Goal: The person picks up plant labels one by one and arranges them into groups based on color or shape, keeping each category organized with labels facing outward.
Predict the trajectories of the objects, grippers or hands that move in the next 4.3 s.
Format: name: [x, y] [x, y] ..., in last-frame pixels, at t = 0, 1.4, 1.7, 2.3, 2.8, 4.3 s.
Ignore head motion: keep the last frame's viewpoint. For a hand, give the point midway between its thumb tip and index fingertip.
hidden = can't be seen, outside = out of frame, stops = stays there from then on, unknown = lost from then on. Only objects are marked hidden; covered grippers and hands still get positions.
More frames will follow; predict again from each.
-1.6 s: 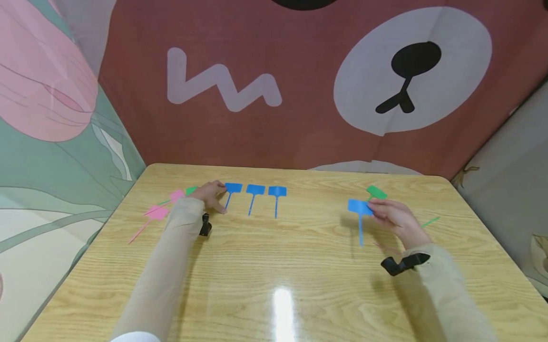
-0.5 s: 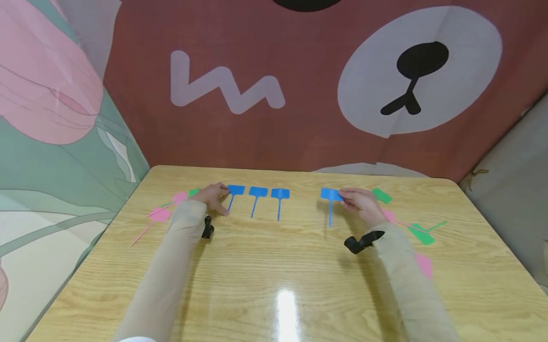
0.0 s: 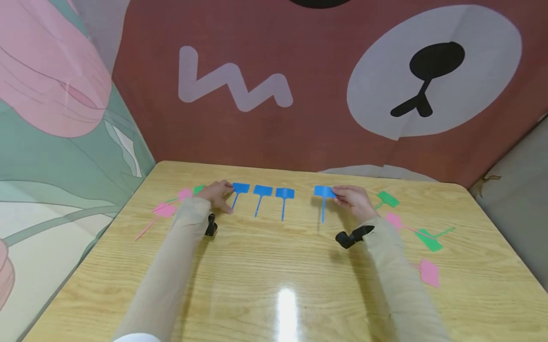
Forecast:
blue plant label: [325, 195] [308, 196] stops
right hand: [335, 188] [318, 188] [318, 189] [314, 189] [307, 203] [306, 207]

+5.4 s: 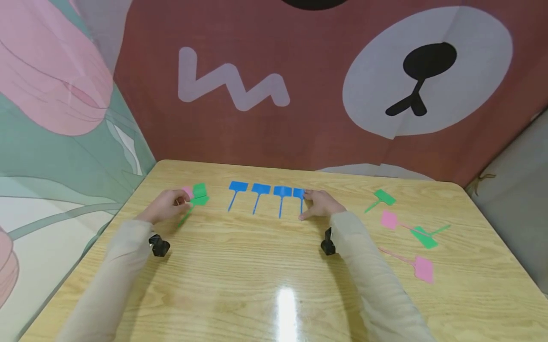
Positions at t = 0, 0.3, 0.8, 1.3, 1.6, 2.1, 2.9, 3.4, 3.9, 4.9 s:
pink plant label: [187, 191] [187, 191] [187, 191] [187, 191] [187, 191] [185, 194] [192, 190] [201, 199] [208, 213] [222, 223]
left hand: [191, 205] [182, 203] [169, 204] [161, 209] [165, 204] [165, 205] [180, 204] [191, 220] [202, 234] [216, 241]

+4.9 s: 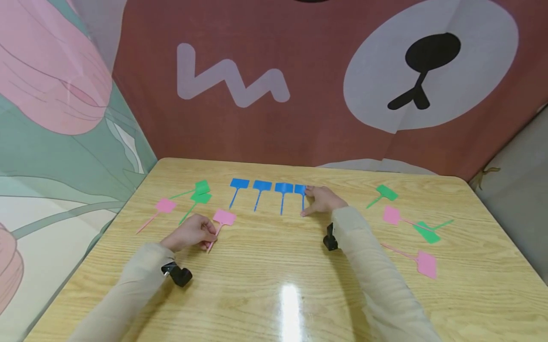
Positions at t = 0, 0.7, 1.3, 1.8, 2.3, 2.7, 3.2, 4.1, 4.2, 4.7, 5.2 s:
left hand: [217, 239] [214, 235] [195, 226] [176, 215] [161, 211] [157, 215] [155, 220] [153, 219] [154, 220] [159, 213] [167, 210]

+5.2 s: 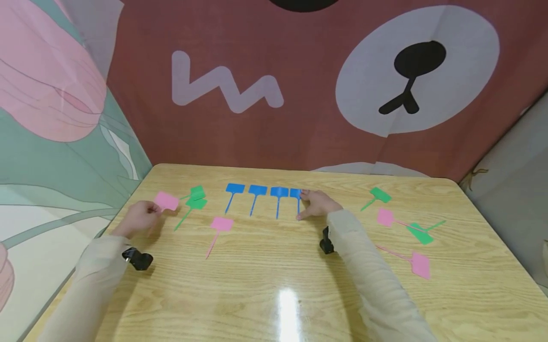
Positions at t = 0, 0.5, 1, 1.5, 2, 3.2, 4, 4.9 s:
pink plant label: [165, 203] [181, 201] [194, 200] [204, 200] [214, 203] [240, 223] [246, 227] [245, 229]
left hand: [163, 215] [179, 212] [191, 211] [201, 212] [211, 215] [238, 230] [244, 240] [224, 232]

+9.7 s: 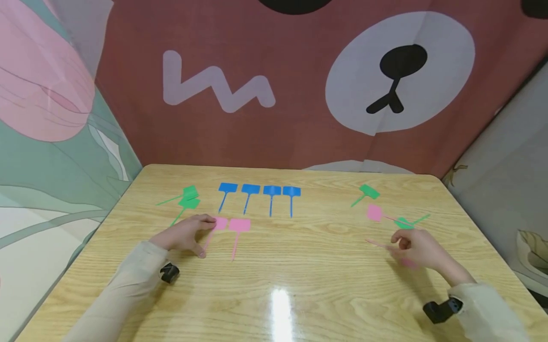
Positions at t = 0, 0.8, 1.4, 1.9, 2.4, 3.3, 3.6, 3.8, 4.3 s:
pink plant label: [408, 261] [405, 254] [407, 254] [406, 250] [402, 242] [382, 233] [377, 231] [372, 227] [350, 220]
right hand: [394, 250] [411, 257] [412, 258] [413, 255] [411, 241] [392, 228] [385, 226] [380, 222] [357, 214]

